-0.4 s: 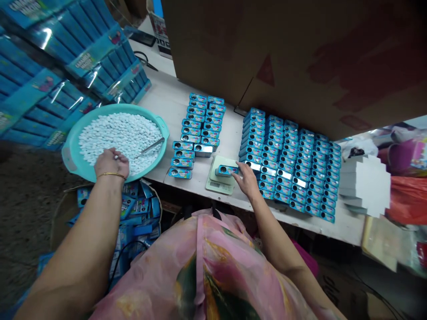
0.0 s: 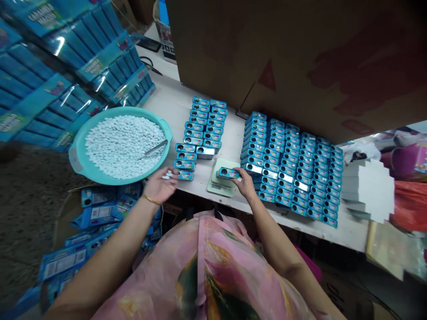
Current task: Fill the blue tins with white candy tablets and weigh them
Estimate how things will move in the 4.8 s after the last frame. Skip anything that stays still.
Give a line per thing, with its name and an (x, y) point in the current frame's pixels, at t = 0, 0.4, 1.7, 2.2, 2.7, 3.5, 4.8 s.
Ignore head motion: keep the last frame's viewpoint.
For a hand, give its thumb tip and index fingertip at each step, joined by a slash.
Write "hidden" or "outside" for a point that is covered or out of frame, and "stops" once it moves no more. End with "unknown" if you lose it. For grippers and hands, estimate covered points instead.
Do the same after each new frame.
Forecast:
handful of white candy tablets: (167, 176) (210, 179) hidden hidden hidden hidden (200, 222)
left hand: (167, 170)/(170, 169) (213, 173)/(216, 170) (218, 165)/(222, 158) (152, 164)/(145, 159) unknown
right hand: (232, 178)/(233, 169) (232, 180)/(235, 169) (245, 183)/(242, 179) (252, 191)/(249, 187) (247, 191)/(245, 187) (247, 190)/(243, 187) (232, 184)/(234, 171)

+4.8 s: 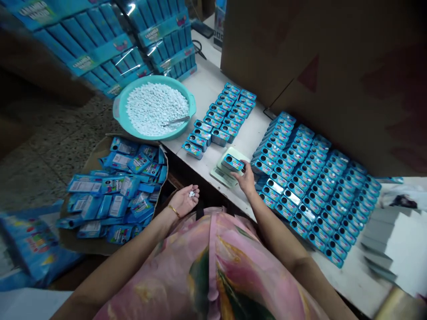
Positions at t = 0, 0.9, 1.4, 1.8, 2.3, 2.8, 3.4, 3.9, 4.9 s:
blue candy tin: (234, 163) (221, 165) (225, 166) (234, 159) stops
handful of white candy tablets: (192, 194) (212, 166) (214, 168) (203, 170) hidden hidden hidden (212, 173) (207, 194)
left hand: (194, 187)/(196, 187) (212, 158)/(217, 158) (214, 160)/(219, 159) (205, 167)/(208, 162) (207, 190)/(213, 180) (204, 195)/(212, 186) (212, 184)/(223, 175) (213, 172)/(221, 166) (206, 196)/(217, 188)
right hand: (234, 171)/(240, 161) (231, 174)/(227, 160) (234, 175)/(230, 162) (238, 166)/(239, 159) (210, 191)/(204, 186) (207, 195)/(204, 190) (216, 186)/(212, 183) (233, 162)/(229, 160) (213, 192)/(211, 190)

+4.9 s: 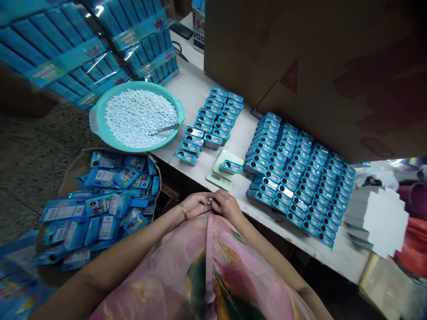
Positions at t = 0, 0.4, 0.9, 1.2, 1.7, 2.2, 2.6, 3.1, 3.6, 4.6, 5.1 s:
blue candy tin: (231, 167) (230, 167) (208, 149) stops
blue candy tin: (256, 167) (256, 167) (256, 167) (256, 167) (255, 168) (235, 167) (236, 168) (236, 168) (236, 168) (236, 169) (221, 164)
handful of white candy tablets: (209, 202) (205, 192) (188, 193) (198, 183) (202, 183) (205, 182) (212, 198) (214, 199) (215, 193) (206, 187) hidden
left hand: (207, 204)/(217, 194) (206, 184)/(212, 185) (191, 185)/(194, 184) (203, 179)/(205, 173) (217, 172)/(221, 164) (211, 178)/(213, 176) (217, 189)/(220, 192) (219, 192)/(221, 194) (218, 186)/(224, 186) (208, 180)/(213, 181) (208, 163)/(217, 164)
right hand: (214, 199)/(212, 197) (222, 179)/(222, 171) (211, 155)/(212, 145) (233, 161)/(233, 155) (260, 174)/(256, 171) (236, 175)/(233, 168) (215, 200)/(211, 197) (217, 204)/(215, 197) (237, 168)/(233, 165) (239, 178)/(246, 166) (214, 177)/(205, 172)

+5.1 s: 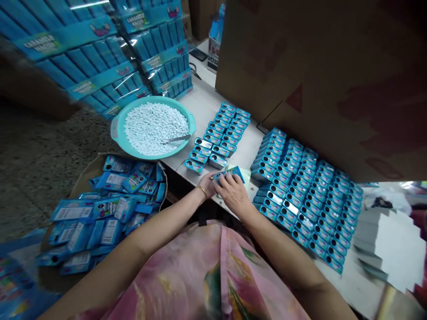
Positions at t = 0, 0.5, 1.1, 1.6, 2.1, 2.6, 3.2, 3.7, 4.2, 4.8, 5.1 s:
blue candy tin: (228, 175) (235, 176) (244, 178) (243, 179) (243, 179) (243, 179) (243, 179) (239, 179) (213, 163) stops
blue candy tin: (263, 172) (263, 172) (263, 172) (263, 172) (263, 172) (263, 172) (263, 172) (263, 172) (263, 172) (262, 173) (235, 179)
handful of white candy tablets: hidden hidden (206, 185) (208, 202) (203, 203) (211, 200) (209, 200) (184, 200) (184, 198) (193, 196) (201, 196)
right hand: (221, 187)/(212, 182) (229, 185)/(221, 177) (245, 181)/(249, 175) (213, 205)/(209, 199) (208, 208)/(206, 205) (221, 199)/(217, 196) (236, 192)/(233, 187) (240, 185)/(243, 174) (220, 170)/(221, 161) (264, 178)/(259, 176) (241, 184)/(235, 180)

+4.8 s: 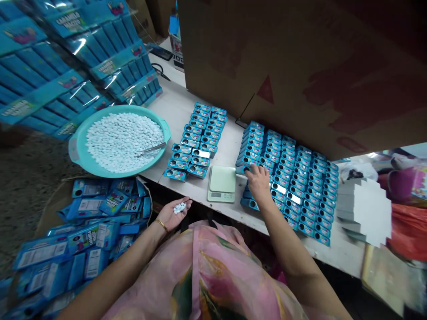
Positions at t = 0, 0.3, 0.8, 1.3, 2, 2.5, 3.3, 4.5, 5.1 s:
blue candy tin: (246, 171) (221, 182) (221, 183) (223, 183) (220, 183) (218, 180) (226, 183) stops
handful of white candy tablets: (179, 208) (188, 207) (185, 209) (187, 210) (195, 196) (195, 195) (195, 193) (190, 211) (201, 212)
left hand: (184, 201)/(188, 197) (191, 201)/(195, 198) (189, 203)/(193, 200) (190, 204)/(195, 200) (196, 188)/(202, 186) unknown
right hand: (248, 176)/(243, 174) (226, 186)/(220, 182) (224, 185)/(220, 182) (238, 188)/(236, 180) (225, 187)/(222, 178) (212, 197)/(200, 192) (229, 186)/(230, 178) (237, 190)/(239, 180) (210, 208)/(203, 204)

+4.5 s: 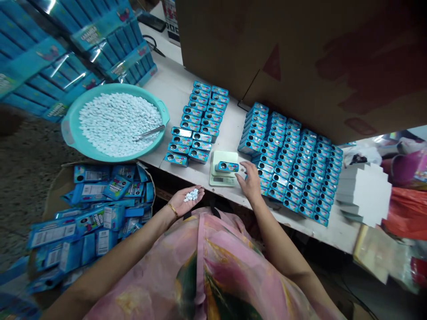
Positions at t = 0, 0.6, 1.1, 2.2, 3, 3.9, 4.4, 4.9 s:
blue candy tin: (227, 166) (227, 166) (227, 167) (196, 162) stops
blue candy tin: (250, 146) (250, 146) (250, 146) (248, 145) (227, 166) stops
handful of white candy tablets: (191, 195) (202, 195) (187, 192) (185, 192) (193, 192) (199, 198) stops
left hand: (195, 190)/(199, 186) (207, 191)/(212, 186) (191, 188)/(197, 182) (189, 187)/(193, 181) (197, 187)/(202, 180) (202, 194)/(210, 187) (202, 190)/(207, 188) (203, 193)/(207, 191)
right hand: (239, 173)/(241, 164) (211, 191)/(205, 187) (233, 171)/(233, 160) (249, 150)/(246, 148) (224, 182)/(220, 175) (222, 181)/(218, 179) (210, 194)/(205, 189) (205, 202)/(203, 196)

